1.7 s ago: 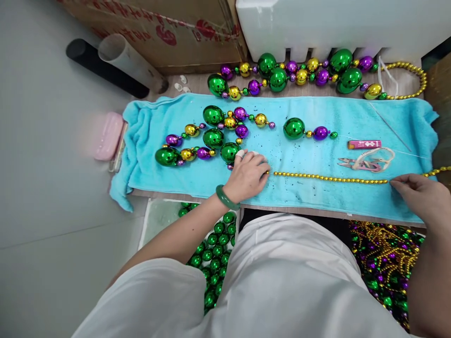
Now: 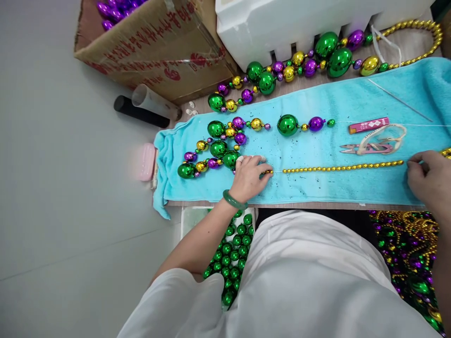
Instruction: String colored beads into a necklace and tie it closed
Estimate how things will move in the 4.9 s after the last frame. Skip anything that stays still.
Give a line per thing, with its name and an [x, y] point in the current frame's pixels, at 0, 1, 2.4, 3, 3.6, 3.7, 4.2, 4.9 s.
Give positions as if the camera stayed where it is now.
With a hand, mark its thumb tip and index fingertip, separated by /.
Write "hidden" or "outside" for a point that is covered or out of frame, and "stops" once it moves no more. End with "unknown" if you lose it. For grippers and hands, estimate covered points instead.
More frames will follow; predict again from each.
green, purple and gold bead necklace: [218, 150] [220, 149] [224, 147] [227, 146] [231, 145] [231, 145] [235, 144] [243, 141]
short gold bead strand: [445, 152] outside stops
left hand: [271, 174]/[272, 171] [293, 174]/[294, 166] [306, 170]/[306, 166] [319, 170]/[319, 164] [330, 169]/[329, 162] [340, 170]/[338, 162] [349, 169]/[346, 161] [367, 165]/[362, 162]

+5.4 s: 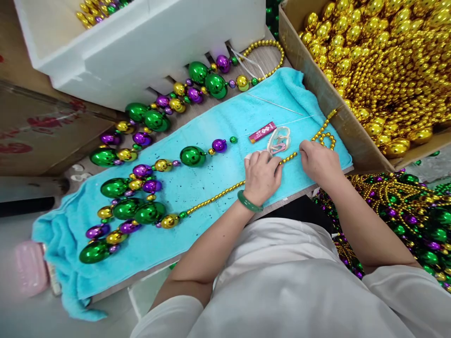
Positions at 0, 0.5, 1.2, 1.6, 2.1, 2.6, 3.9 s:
green, purple and gold bead necklace: [131, 207] [132, 207] [124, 210] [113, 215] [98, 219] [64, 239] [81, 241]
left hand: [281, 167]/[280, 163] [290, 163]/[287, 159] [282, 165]/[283, 169] [249, 165]/[246, 168] [200, 165]/[200, 167] [245, 168]/[244, 171] [176, 219]/[177, 214]
right hand: [303, 151]/[302, 152] [303, 151]/[301, 152] [291, 166]/[282, 154] [300, 155]/[297, 157] [308, 143]/[308, 146] [247, 170]/[237, 148] [307, 139]/[311, 142]

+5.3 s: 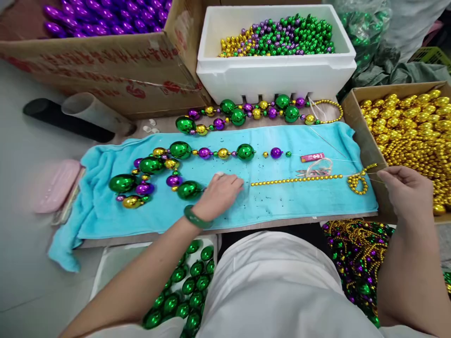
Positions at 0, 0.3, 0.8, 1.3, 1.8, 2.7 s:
green, purple and gold bead necklace: [158, 168] [166, 167] [171, 166] [164, 166] stops
left hand: [242, 188]/[240, 189] [241, 188]/[240, 184] [319, 191]/[317, 194] [250, 195]/[247, 198] [212, 204]/[210, 200] [223, 201]/[220, 177]
right hand: [373, 173]/[374, 174] [338, 181]/[337, 183] [353, 172]/[351, 176] [369, 171]/[371, 172] [356, 175]/[356, 177] [355, 183]/[357, 186]

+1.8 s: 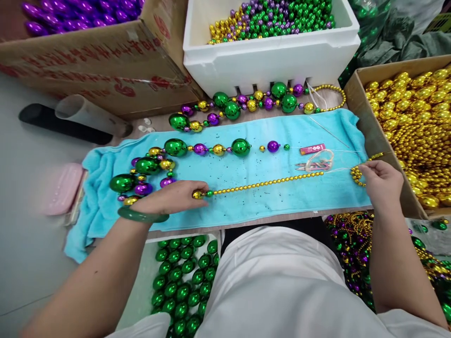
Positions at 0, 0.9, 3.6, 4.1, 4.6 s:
green, purple and gold bead necklace: [151, 167] [155, 164] [177, 161] [183, 163] [175, 170]
left hand: [209, 202]/[208, 198] [221, 199]/[217, 175] [149, 161]/[135, 166] [155, 167]/[139, 158] [158, 174]/[135, 158]
right hand: [359, 167]/[360, 169] [358, 176]/[361, 178] unknown

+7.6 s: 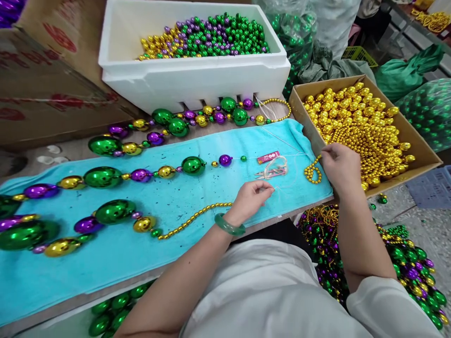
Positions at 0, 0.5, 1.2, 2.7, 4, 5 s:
green, purple and gold bead necklace: [110, 197] [117, 198] [115, 199] [116, 201] [122, 200] [110, 199]
pink thread snips with white cord: [272, 172] [276, 172] [275, 180] [275, 176] [291, 197] [287, 179]
left hand: [275, 190]/[275, 193] [271, 189]/[269, 191] [273, 180]/[272, 180] [274, 176]/[274, 175] [281, 184]/[283, 188] [266, 182]/[269, 184]
right hand: [317, 156]/[314, 156] [282, 176]/[277, 170] [279, 180]/[273, 171] [285, 189]/[286, 170] [294, 188]/[283, 197] [284, 175]/[287, 174]

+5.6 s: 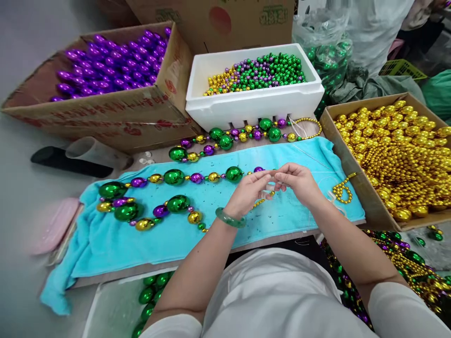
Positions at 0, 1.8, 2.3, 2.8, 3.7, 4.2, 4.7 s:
green, purple and gold bead necklace: [175, 194] hidden hidden [173, 180] [181, 192] [208, 180] [212, 177]

